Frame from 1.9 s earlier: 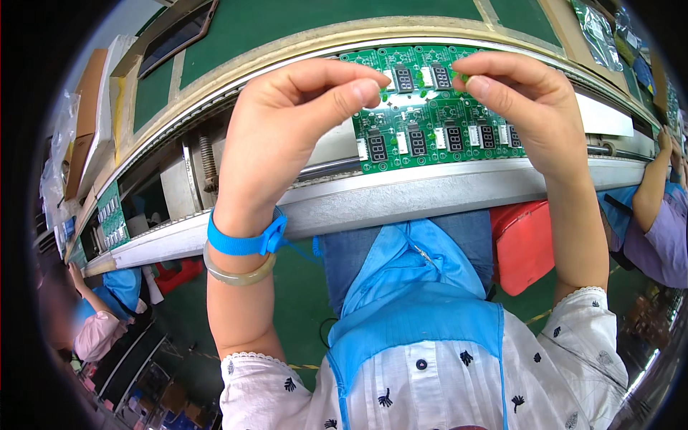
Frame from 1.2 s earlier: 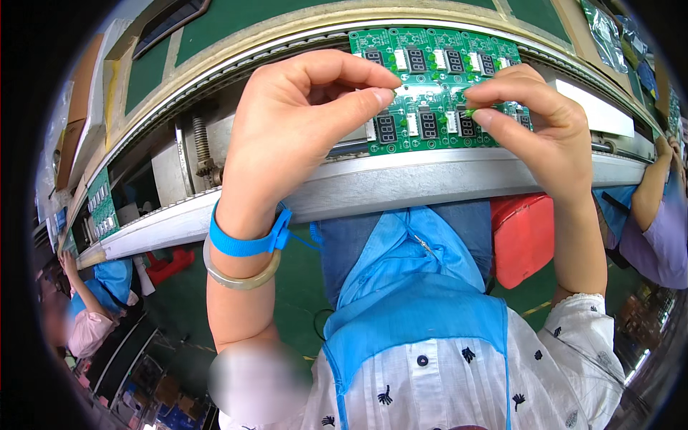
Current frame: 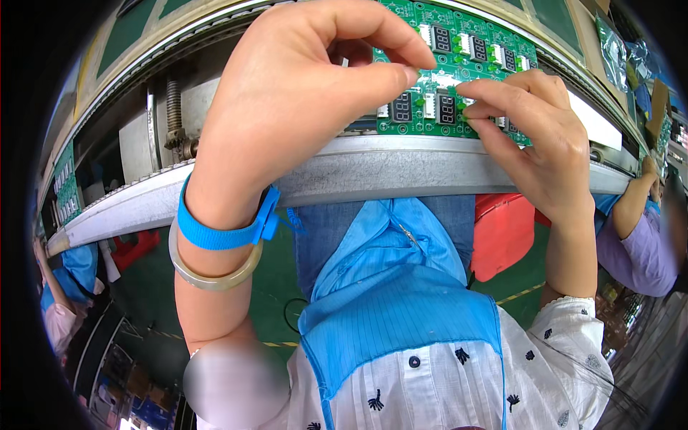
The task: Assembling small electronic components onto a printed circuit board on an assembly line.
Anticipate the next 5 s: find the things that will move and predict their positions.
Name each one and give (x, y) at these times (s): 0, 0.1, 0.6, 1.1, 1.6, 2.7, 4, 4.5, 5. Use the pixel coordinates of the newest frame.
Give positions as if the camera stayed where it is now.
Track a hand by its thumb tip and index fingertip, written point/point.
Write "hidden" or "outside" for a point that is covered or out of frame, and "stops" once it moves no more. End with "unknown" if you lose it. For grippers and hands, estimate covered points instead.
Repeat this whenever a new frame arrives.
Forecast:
small green LED: (418, 75) (419, 76) (419, 79) (423, 99) (422, 104) (421, 112) (420, 103) stops
left hand: (412, 79)/(415, 69) (413, 79)/(416, 68) (408, 81)/(412, 68) (409, 103)/(426, 81) (400, 105)/(426, 92) (397, 106)/(419, 98) outside outside unknown
right hand: (486, 120)/(466, 88) (487, 121)/(467, 88) (495, 114)/(472, 79) (509, 80)/(509, 52) (521, 85)/(525, 61) (523, 90)/(528, 63) outside outside unknown

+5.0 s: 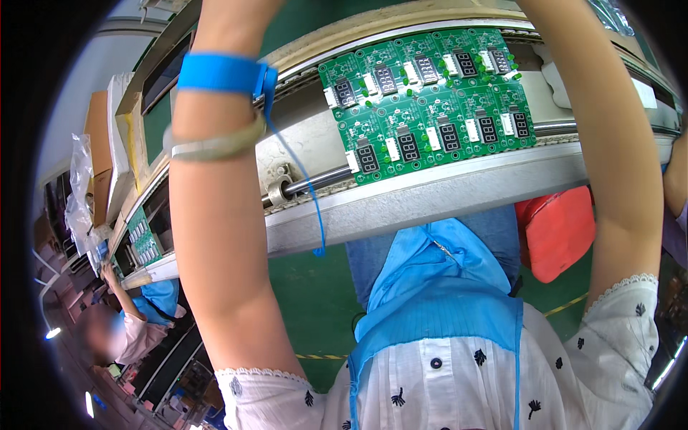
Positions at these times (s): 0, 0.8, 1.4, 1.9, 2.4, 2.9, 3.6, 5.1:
small green LED: hidden (463, 155) (462, 170) (455, 163) (427, 157) (429, 152) (423, 146) (414, 142)
small green LED: hidden hidden (354, 187) (354, 194) (364, 189) (372, 188) (379, 181) (377, 160)
left hand: outside (325, 177)/(344, 181) (346, 196)/(356, 170) (345, 204)/(343, 184) (347, 198)/(349, 172) (352, 201)/(349, 176) (362, 195)/(359, 170) (376, 166)/(366, 165)

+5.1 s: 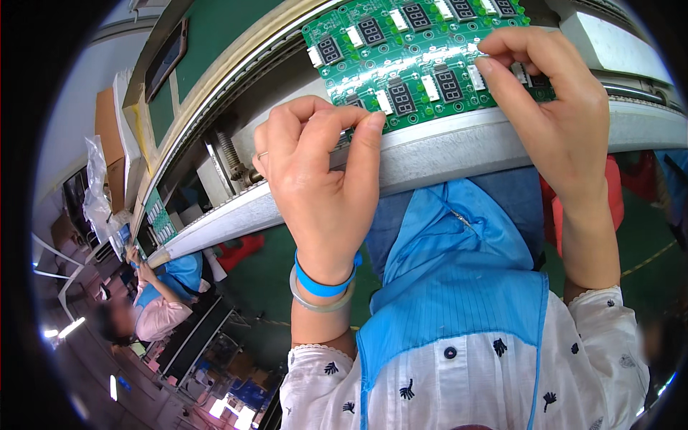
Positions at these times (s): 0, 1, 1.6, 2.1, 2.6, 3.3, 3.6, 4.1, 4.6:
left hand: (378, 124)/(367, 122) (374, 126)/(359, 127) (373, 130)/(367, 121) (374, 129)/(367, 120) (372, 129)/(365, 120) (365, 120)/(348, 117) (278, 61)/(268, 62) outside outside

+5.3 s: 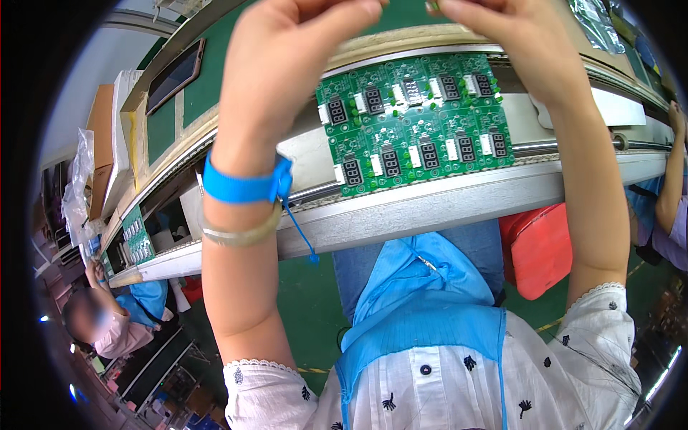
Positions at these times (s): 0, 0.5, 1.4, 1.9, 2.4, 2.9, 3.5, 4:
small green LED: (433, 6) (484, 92) (482, 129) (476, 139) stops
small green LED: (383, 3) (427, 94) (433, 110) (434, 117) (434, 118) (433, 116) (438, 119) (437, 124)
left hand: (373, 8)/(376, 2) (420, 97)/(429, 77) (417, 117)/(424, 96) (424, 117)/(430, 95) (410, 123)/(414, 103) (427, 121)/(429, 99) (418, 126)/(425, 103) (433, 128)/(439, 106)
right hand: (445, 13)/(438, 8) (492, 100)/(482, 78) (499, 131)/(493, 120) (495, 143)/(490, 132) (494, 141)/(488, 131) (496, 143)/(492, 132) (492, 145)/(488, 133) (505, 114)/(505, 103)

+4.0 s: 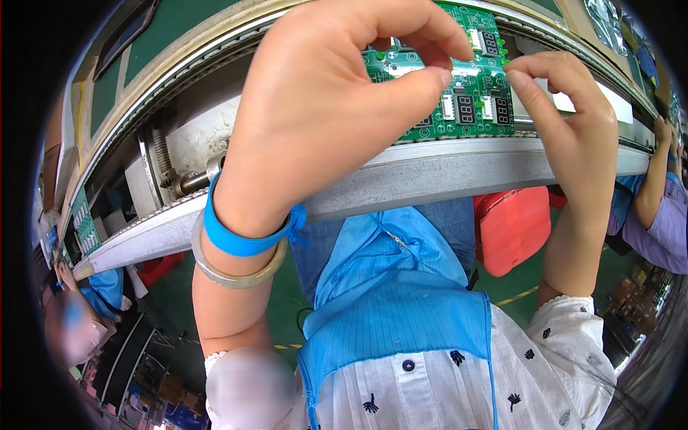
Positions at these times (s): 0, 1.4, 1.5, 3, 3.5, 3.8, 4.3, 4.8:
small green LED: (450, 70) (442, 97) (442, 97) (446, 100) (447, 100) (442, 103) stops
left hand: (442, 75)/(452, 51) (404, 94)/(453, 72) (405, 94)/(454, 73) (414, 99)/(454, 79) (416, 99)/(456, 79) (414, 67)/(437, 34) unknown
right hand: (514, 80)/(516, 69) (527, 61)/(524, 53) (526, 61)/(524, 53) unknown

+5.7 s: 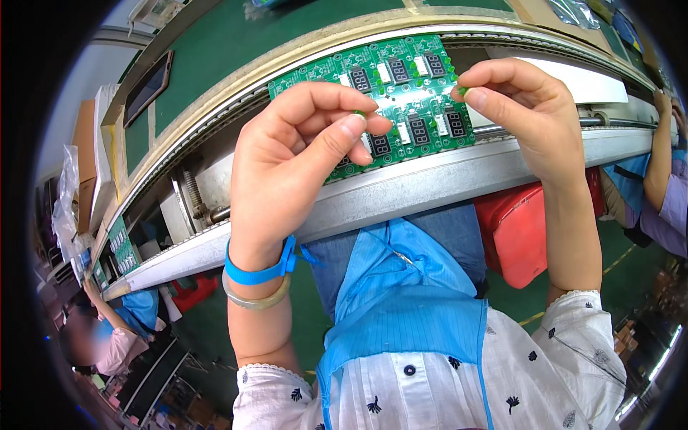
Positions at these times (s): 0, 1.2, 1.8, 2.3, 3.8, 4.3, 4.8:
small green LED: (462, 91) (443, 130) (440, 132) (438, 131) (429, 131) stops
small green LED: (360, 115) (390, 137) (392, 135) (388, 134) (394, 139) stops
left hand: (358, 123)/(370, 103) (369, 149)/(377, 130) (364, 148)/(374, 128) (364, 145)/(373, 127) (377, 146)/(398, 127) (376, 145)/(399, 123) (382, 143)/(404, 123)
right hand: (467, 97)/(453, 78) (461, 129)/(455, 118) (458, 132)/(450, 122) (455, 131)/(448, 120) (474, 103)/(474, 96) unknown

